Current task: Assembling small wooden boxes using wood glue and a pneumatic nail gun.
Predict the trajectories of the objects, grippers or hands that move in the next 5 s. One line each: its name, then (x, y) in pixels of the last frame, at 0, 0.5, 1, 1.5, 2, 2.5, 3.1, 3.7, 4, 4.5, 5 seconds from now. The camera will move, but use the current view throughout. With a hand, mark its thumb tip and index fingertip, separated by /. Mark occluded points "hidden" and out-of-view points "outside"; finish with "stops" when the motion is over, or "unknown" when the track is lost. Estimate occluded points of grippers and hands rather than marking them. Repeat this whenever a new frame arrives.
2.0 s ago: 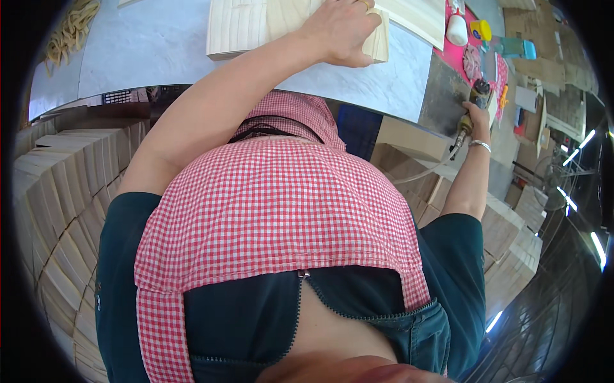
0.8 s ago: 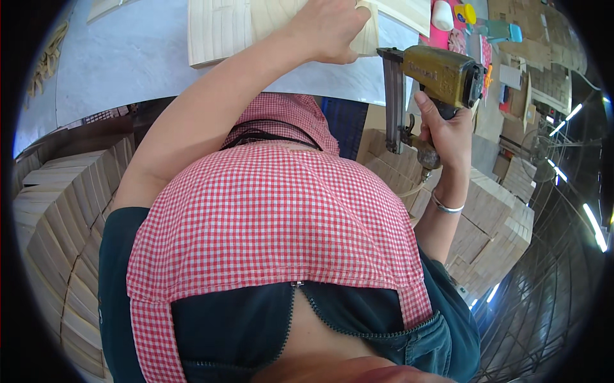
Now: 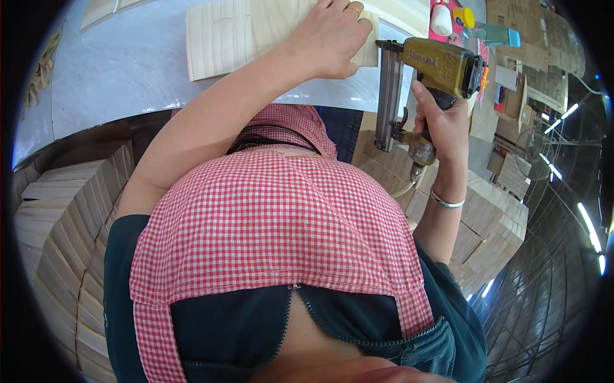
small wooden box: (278, 34) (280, 39) (281, 41) (281, 41) (280, 35) (341, 30) (337, 33) (323, 24) (315, 22) (301, 13) (295, 13)
pneumatic nail gun: (434, 84) (432, 84) (437, 50) (438, 50) (452, 75) (428, 102) (421, 101) (376, 94) (370, 90) (365, 64) (362, 49)
left hand: (355, 57)/(357, 25) (350, 54)/(356, 27) (347, 58)/(356, 30) (348, 59)/(357, 30) (229, 64)/(235, 23) (290, 59)/(289, 27) (289, 64)/(288, 29) (275, 67)/(270, 25) (274, 67)/(269, 24) (279, 65)/(273, 14) (277, 62)/(261, 13)
right hand: (415, 86)/(419, 101) (414, 86)/(415, 99) (422, 53)/(427, 68) (422, 52)/(426, 69) (433, 74)/(437, 92) (412, 109)/(418, 120) (404, 108)/(409, 113) (350, 115)/(363, 102) (339, 113)/(353, 104) (342, 89)/(354, 78) (337, 76)/(349, 65)

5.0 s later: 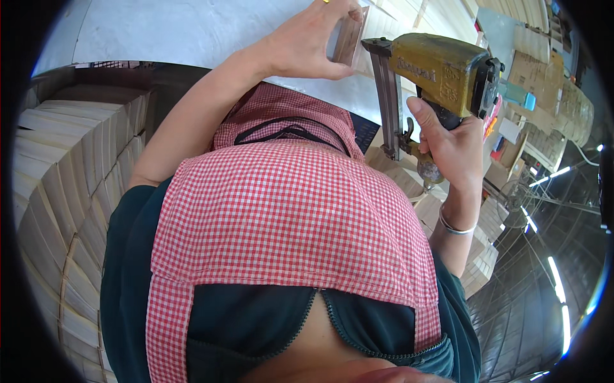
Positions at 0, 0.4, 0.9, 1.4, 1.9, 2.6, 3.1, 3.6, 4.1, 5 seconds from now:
small wooden box: (386, 34) (379, 51) (379, 51) (379, 51) (388, 53) (406, 70) (404, 67) (406, 29) (322, 3) outside
pneumatic nail gun: (435, 92) (451, 74) (455, 59) (454, 62) (463, 60) (477, 93) (476, 93) (464, 122) (465, 150) (465, 150)
left hand: (352, 71)/(354, 20) (357, 59)/(343, 21) unknown
right hand: (410, 106)/(417, 99) (427, 90)/(436, 82) (432, 71)/(438, 69) (434, 73)/(438, 73) (446, 71)/(449, 76) (465, 97)/(465, 102) (464, 96)/(464, 103) (452, 135)/(466, 131) (424, 78)/(421, 68) (338, 37)/(335, 37)

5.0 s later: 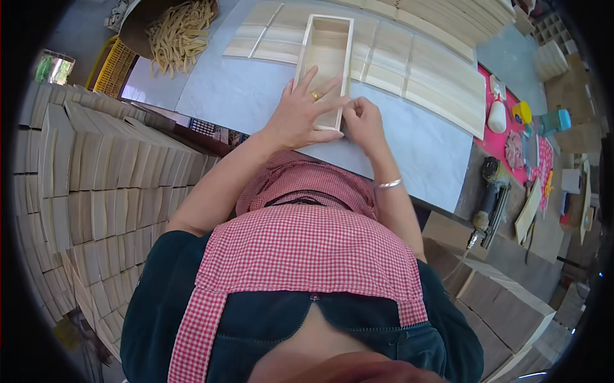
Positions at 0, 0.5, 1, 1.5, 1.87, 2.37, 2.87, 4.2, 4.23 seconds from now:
small wooden box: (324, 69) (330, 71) (323, 45) (48, 254) (59, 251) (61, 264) hidden hidden hidden
foldable wooden frame strip: (369, 73) (369, 73) (369, 73) (369, 73) (369, 73) (369, 73) (353, 65) (346, 65) (344, 67)
left hand: (338, 135)/(347, 101) (333, 114)/(333, 79) (302, 106)/(294, 76) unknown
right hand: (346, 116)/(344, 116) (350, 118)/(348, 116) (344, 115)/(351, 87) (284, 125)/(280, 78) (273, 136)/(267, 100) (267, 145)/(262, 118) (413, 95)/(419, 78) (412, 122)/(411, 108) (406, 121)/(404, 108)

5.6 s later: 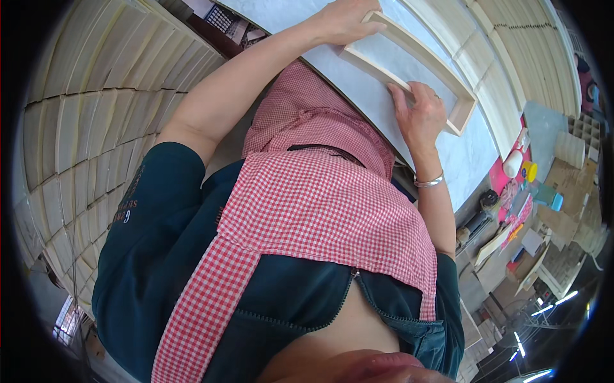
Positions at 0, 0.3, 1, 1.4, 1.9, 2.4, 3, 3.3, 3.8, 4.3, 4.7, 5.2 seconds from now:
foldable wooden frame strip: (408, 72) (410, 67) (403, 50) (388, 51) (393, 55) (407, 57) (413, 62) (408, 54) (413, 66) (415, 67) (413, 69) (410, 71)
tan rubber band: hidden hidden hidden hidden outside outside outside (378, 12) (390, 21) (419, 78) (398, 89) (394, 86)
left hand: (380, 29)/(380, 16) (354, 64)/(361, 45) (349, 70)/(367, 20) (346, 77)/(372, 24) (346, 74)/(373, 22) (348, 71)/(369, 21) (349, 67)/(373, 19) (344, 64)/(366, 3) (342, 58)/(367, 10) (335, 59)/(362, 11) (335, 59)/(361, 12) (348, 43)/(357, 18)
right hand: (394, 86)/(408, 89) (396, 86)/(409, 82) (346, 9)/outside outside outside unknown

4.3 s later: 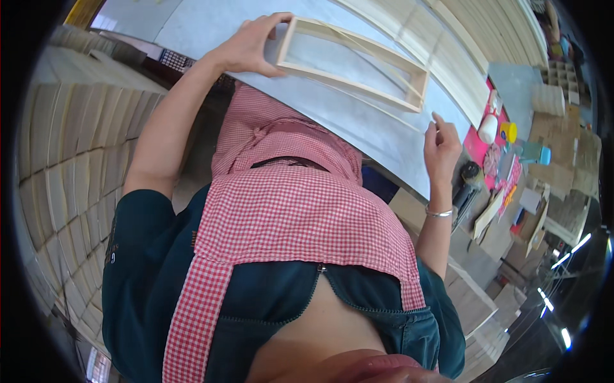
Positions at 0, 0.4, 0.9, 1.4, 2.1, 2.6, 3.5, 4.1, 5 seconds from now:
tan rubber band: (365, 72) (348, 87) (342, 86) (341, 87) hidden hidden hidden hidden hidden
white glue bottle with red nozzle: (488, 127) (488, 127) (488, 127) (488, 127) (488, 127) (493, 134) (346, 80) (355, 53) (407, 75)
left hand: (279, 74)/(295, 21) (279, 74)/(295, 21) (284, 57)/(291, 29) (273, 52)/(284, 35) (266, 48)/(270, 37) (266, 59)/(271, 44) (292, 66)/(285, 43) (292, 68)/(287, 45) (288, 68)/(283, 45)
right hand: (431, 127)/(433, 116) (420, 103)/(424, 79) (412, 112)/(417, 92) (411, 111)/(418, 92) (453, 118)/(462, 111) (489, 127)/(491, 142) (340, 88)/(372, 65) (345, 58)/(380, 43) (400, 75)/(430, 73)

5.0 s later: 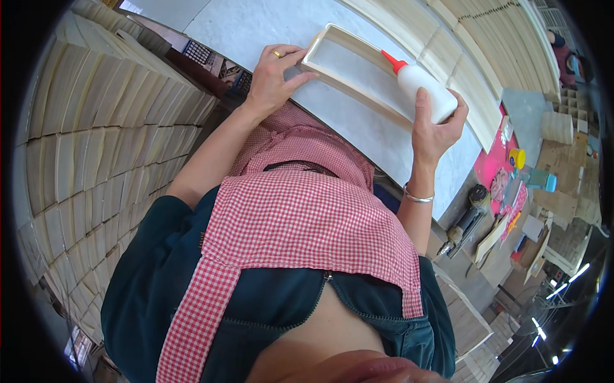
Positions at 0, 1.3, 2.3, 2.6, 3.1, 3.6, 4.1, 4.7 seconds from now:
foldable wooden frame strip: (365, 75) (374, 81) (374, 80) (373, 71) (372, 82) (380, 85) stops
white glue bottle with red nozzle: (425, 92) (468, 172) (359, 110) (390, 136) (446, 188) (472, 195) (512, 166) (518, 171)
thin wooden panel: (491, 238) (491, 238) (491, 238) (491, 238) (491, 238) (491, 238) (491, 238) (503, 227)
left hand: (310, 76)/(307, 53) (308, 73)/(303, 50) (316, 76)/(311, 51) (313, 74)/(308, 50) (309, 74)/(304, 50) (303, 69)/(300, 45) (244, 98)/(287, 90) (399, 125)/(439, 86)
right hand: (419, 91)/(447, 91) (459, 161)/(478, 166) (358, 103)/(393, 91) (388, 125)/(422, 118) (435, 170)/(458, 172) (457, 183)/(468, 188) (502, 160)/(502, 174) (494, 223)/(490, 244)

